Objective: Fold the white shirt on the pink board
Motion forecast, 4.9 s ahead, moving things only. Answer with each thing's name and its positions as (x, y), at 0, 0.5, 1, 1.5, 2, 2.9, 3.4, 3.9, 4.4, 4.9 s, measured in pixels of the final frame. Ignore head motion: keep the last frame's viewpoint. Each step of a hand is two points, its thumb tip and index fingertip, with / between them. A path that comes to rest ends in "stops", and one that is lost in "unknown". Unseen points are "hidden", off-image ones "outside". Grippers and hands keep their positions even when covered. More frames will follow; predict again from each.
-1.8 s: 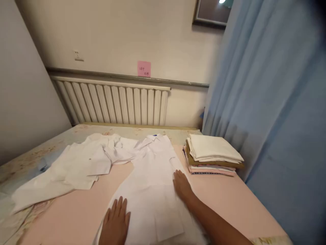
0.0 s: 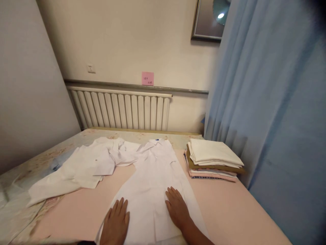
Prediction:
white collared shirt: (152, 191) (152, 191) (152, 191) (147, 181) stops
left hand: (127, 214)/(126, 201) (126, 211)/(127, 201) (137, 193)/(140, 185) (141, 193)/(145, 185) (142, 192)/(144, 185) (139, 189)/(140, 181) stops
right hand: (168, 200)/(165, 193) (169, 201)/(166, 193) (168, 199)/(166, 194) (134, 165)/(135, 165) (133, 149)/(131, 150) (155, 191)/(153, 181) (153, 189)/(153, 179) (154, 191)/(153, 181) (158, 197)/(157, 185) (160, 194)/(157, 185)

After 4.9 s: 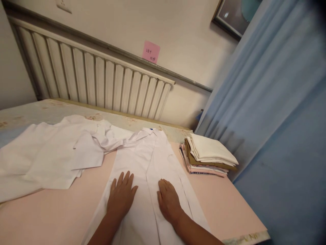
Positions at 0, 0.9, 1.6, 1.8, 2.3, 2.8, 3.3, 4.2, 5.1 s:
right hand: (161, 192)/(157, 182) (162, 181)/(160, 182) (163, 181)/(160, 183) (163, 183)/(160, 185) (153, 196)/(154, 195) (164, 188)/(163, 189) (185, 183)/(182, 179) (164, 195)/(157, 186) (169, 202)/(164, 200)

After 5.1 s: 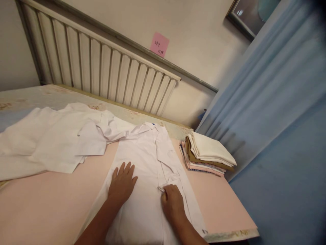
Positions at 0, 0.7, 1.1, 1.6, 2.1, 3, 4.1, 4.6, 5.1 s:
white collared shirt: (146, 178) (146, 177) (146, 178) (146, 178) (146, 177) (142, 168) (145, 167) (146, 165) hidden
right hand: (168, 194)/(163, 192) (177, 220)/(169, 219) (171, 213)/(167, 210) (174, 195)/(172, 192) (176, 198)/(172, 187) (117, 142)/(114, 141) (174, 160)/(174, 160) (152, 142)/(151, 144) unknown

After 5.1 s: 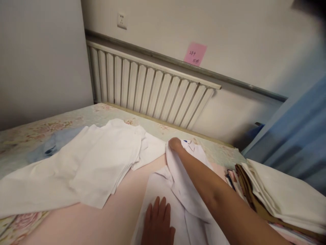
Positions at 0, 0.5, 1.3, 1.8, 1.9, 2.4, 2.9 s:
white collared shirt: hidden hidden (178, 203) (178, 203) (178, 203) (176, 206) (174, 209)
left hand: (166, 227)/(170, 205) (166, 227)/(170, 205) (167, 221)/(169, 204) outside/(160, 223) outside/(147, 231) unknown

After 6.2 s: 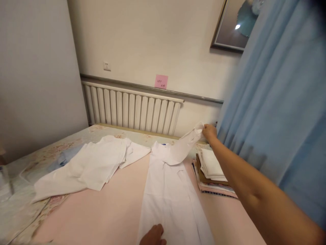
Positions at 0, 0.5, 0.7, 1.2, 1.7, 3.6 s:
white collared shirt: (167, 193) (170, 198) (169, 198) (171, 198) (171, 200) (172, 203)
right hand: (204, 129)/(202, 129) (190, 154)/(185, 151) (169, 226)/(163, 215) (210, 228)/(207, 225) (213, 239)/(209, 230) (211, 238)/(206, 222)

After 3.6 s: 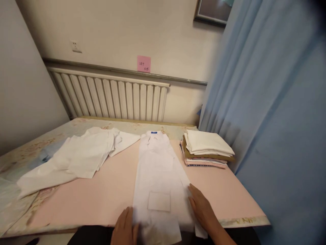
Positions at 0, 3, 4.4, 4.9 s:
left hand: (136, 221)/(134, 207) (130, 224)/(130, 210) (147, 170)/(143, 162) (147, 166)/(143, 160)
right hand: (191, 198)/(188, 188) (191, 198)/(187, 189) (174, 201)/(169, 188) (175, 200)/(169, 188)

